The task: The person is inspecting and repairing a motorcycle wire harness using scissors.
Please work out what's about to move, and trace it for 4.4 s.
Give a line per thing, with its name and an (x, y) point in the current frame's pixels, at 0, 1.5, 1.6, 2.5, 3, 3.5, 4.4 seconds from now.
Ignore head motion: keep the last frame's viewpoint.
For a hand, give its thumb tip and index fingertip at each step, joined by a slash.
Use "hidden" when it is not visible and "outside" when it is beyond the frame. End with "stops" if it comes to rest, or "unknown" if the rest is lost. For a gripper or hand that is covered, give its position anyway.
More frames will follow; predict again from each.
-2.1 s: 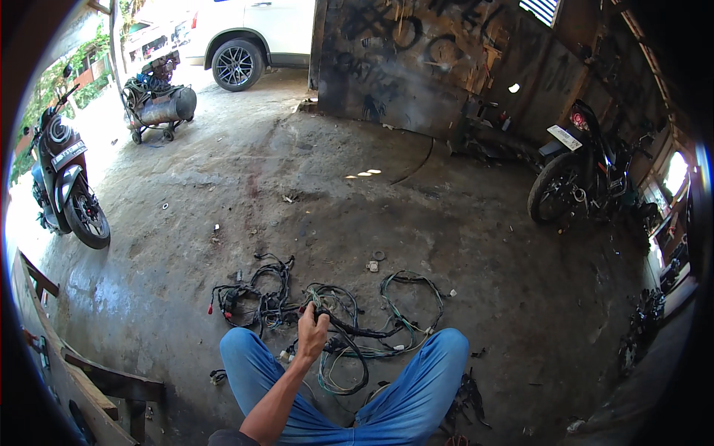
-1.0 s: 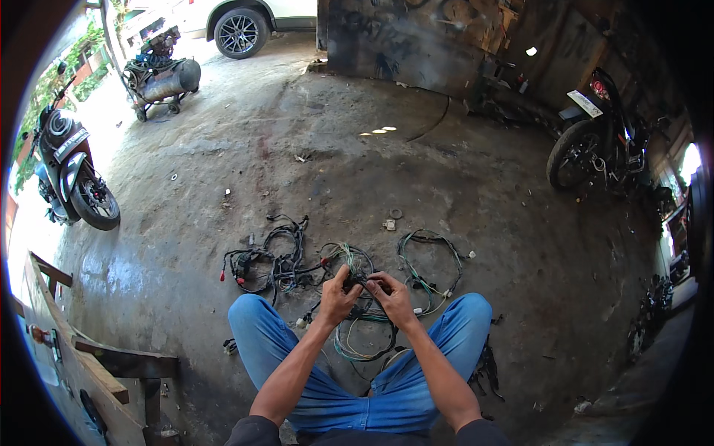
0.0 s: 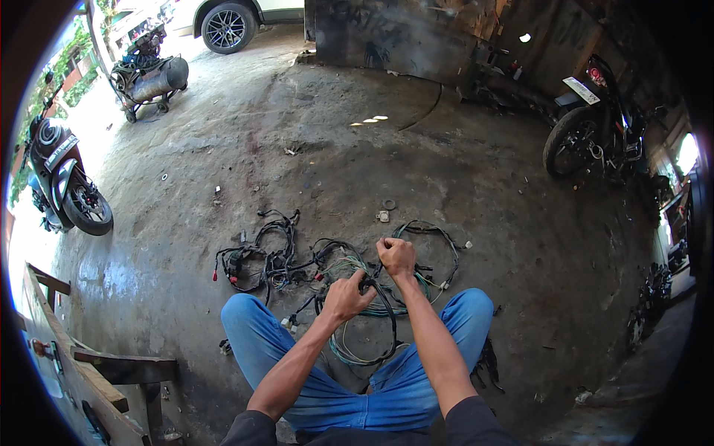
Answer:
black-taped wire harness with green wires and connectors: (367, 287) (349, 255) (352, 254) (365, 280) (363, 284) (359, 277) (361, 286)
left hand: (372, 290)/(363, 278) (329, 243)/(339, 207) (336, 246)/(343, 208) (353, 277)/(361, 249) (360, 283)/(363, 264) (361, 272)/(349, 254) (350, 275)/(356, 265)
right hand: (381, 239)/(385, 247) (521, 317)/(530, 308) (525, 310)/(534, 299) (374, 265)/(366, 268) (371, 278)/(369, 290) (372, 270)/(373, 266) (372, 270)/(370, 280)

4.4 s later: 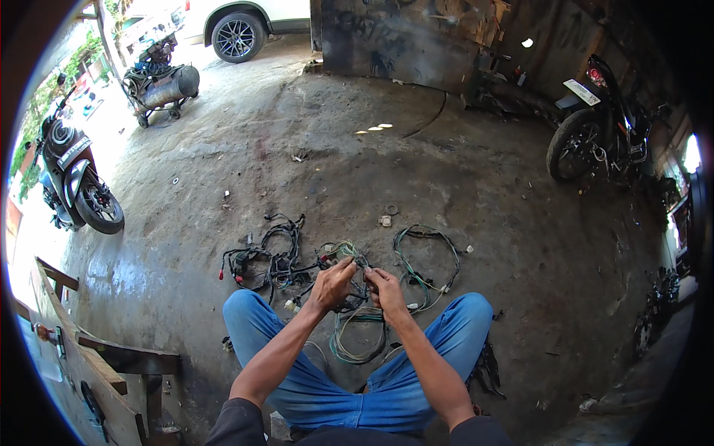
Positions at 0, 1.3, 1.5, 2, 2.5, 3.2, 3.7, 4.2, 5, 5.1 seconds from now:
black-taped wire harness with green wires and connectors: (358, 285) (341, 284) (340, 286) (356, 285) (356, 286) (367, 288) (329, 297) (338, 295) (362, 271) (363, 272)
left hand: (348, 275)/(353, 265) (325, 252)/(324, 255) (327, 254)/(325, 257) (345, 269)/(347, 261) (348, 266)/(346, 264) (357, 274)/(364, 295) (305, 251)/(322, 258) (328, 257)/(345, 266) (377, 294)/(377, 281) (381, 300)/(380, 286)
right hand: (368, 270)/(366, 280) (347, 279)/(348, 280) (347, 282)/(346, 284) (358, 278)/(355, 267) (360, 276)/(353, 276) (376, 267)/(364, 267) (367, 312)/(372, 310) (490, 368)/(506, 361) (460, 408)/(476, 407) (459, 405)/(474, 405)

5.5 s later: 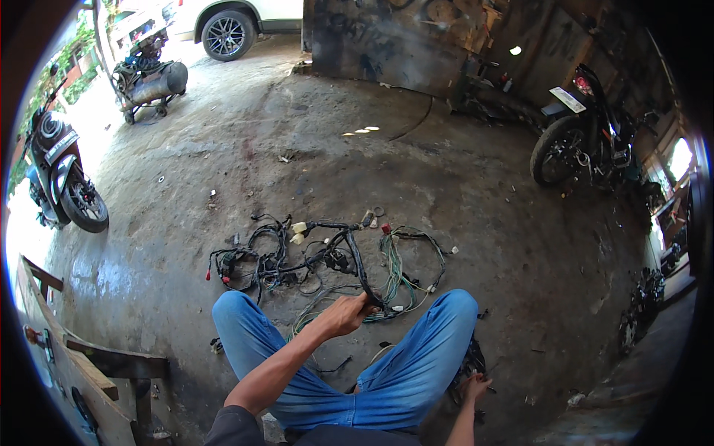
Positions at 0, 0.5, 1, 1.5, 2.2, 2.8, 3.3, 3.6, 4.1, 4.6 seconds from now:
black-taped wire harness with green wires and connectors: (361, 278) (364, 288) (372, 287) (389, 256) (354, 270) (309, 230) (320, 245) (330, 267) (337, 295) (334, 302)
left hand: (376, 309)/(380, 296) (377, 324)/(381, 311) (376, 334)/(382, 324) (377, 277)/(378, 262) (370, 228)/(369, 243) (292, 172)/(311, 195) (280, 190)/(303, 207) (276, 216)/(300, 232) (270, 251)/(295, 271) (263, 266)/(289, 286)
right hand: (477, 372)/(493, 379) (460, 367)/(472, 365) (389, 235)/(384, 250) (429, 173)/(420, 192) (318, 226)/(333, 195) (400, 261)/(429, 239) (348, 285)/(366, 257) (360, 260)/(365, 248) (411, 258)/(394, 276) (439, 254)/(416, 278)

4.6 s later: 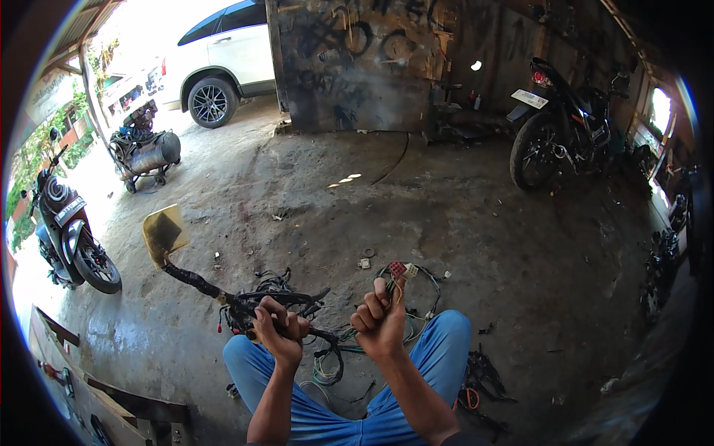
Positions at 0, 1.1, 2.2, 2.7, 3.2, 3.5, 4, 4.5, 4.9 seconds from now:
black-taped wire harness with green wires and connectors: (314, 331) (307, 334) (310, 306) (303, 303) (304, 305) (296, 308) (296, 308) (295, 313) (300, 319)
left hand: (252, 307)/(276, 322) (258, 307)/(280, 319) (310, 247)/(326, 243) (299, 240)/(319, 239) (298, 244)/(322, 249) (294, 255)/(312, 262) (296, 270)/(304, 286) (289, 277)/(296, 297) (297, 287)/(302, 306)
right hand: (402, 279)/(384, 303) (409, 277)/(377, 286) (325, 355)/(334, 322) (330, 338)/(325, 329) (311, 313)/(308, 305) (383, 266)/(377, 267) (463, 233)/(461, 228) (470, 236)/(471, 235) (461, 236)/(464, 231)

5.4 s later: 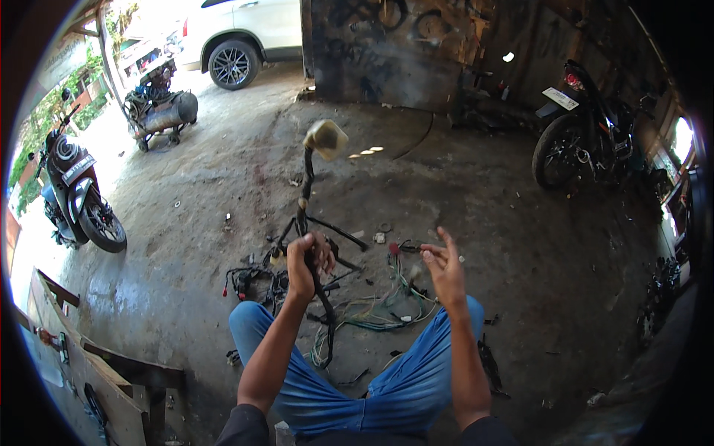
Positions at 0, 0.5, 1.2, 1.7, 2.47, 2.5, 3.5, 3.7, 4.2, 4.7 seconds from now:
black-taped wire harness with green wires and connectors: (318, 287) (333, 284) (355, 288) (359, 294) (340, 273) (339, 274) (356, 289) (361, 290) stops
left hand: (306, 235)/(314, 258) (309, 224)/(324, 236) (350, 284)/(354, 285) (351, 286)/(350, 288) (324, 264)/(326, 263) (324, 265)/(326, 265) (350, 285)/(349, 285) (352, 285)/(353, 283) stops
right hand: (428, 254)/(440, 232) (344, 314)/(344, 299) (366, 290)/(372, 282) (371, 293)/(375, 290) (371, 303)/(375, 303) (380, 297)/(386, 297) (366, 290)/(367, 282) (373, 285)/(372, 279) (378, 281)/(379, 278) (378, 274)/(379, 272)

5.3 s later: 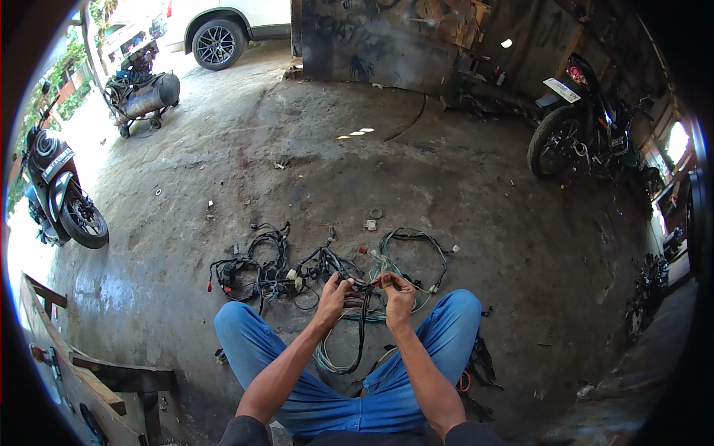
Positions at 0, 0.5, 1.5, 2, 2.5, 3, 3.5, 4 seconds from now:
black-taped wire harness with green wires and connectors: (359, 288) (353, 298) (354, 299) (359, 299) (355, 298) (349, 299) (338, 298) (337, 297)
left hand: (350, 280)/(350, 280) (357, 299)/(351, 292) (349, 297)/(346, 296) (351, 294)/(353, 297) (345, 290)/(349, 291) (348, 287)/(342, 283) (325, 270)/(323, 278) (332, 273)/(328, 274)
right hand: (383, 275)/(377, 277) (365, 283)/(363, 278) (360, 277)/(355, 287) (371, 274)/(362, 278) (364, 283)/(359, 280) (357, 294)/(361, 282) (346, 293)/(346, 290) (353, 289)/(352, 288)

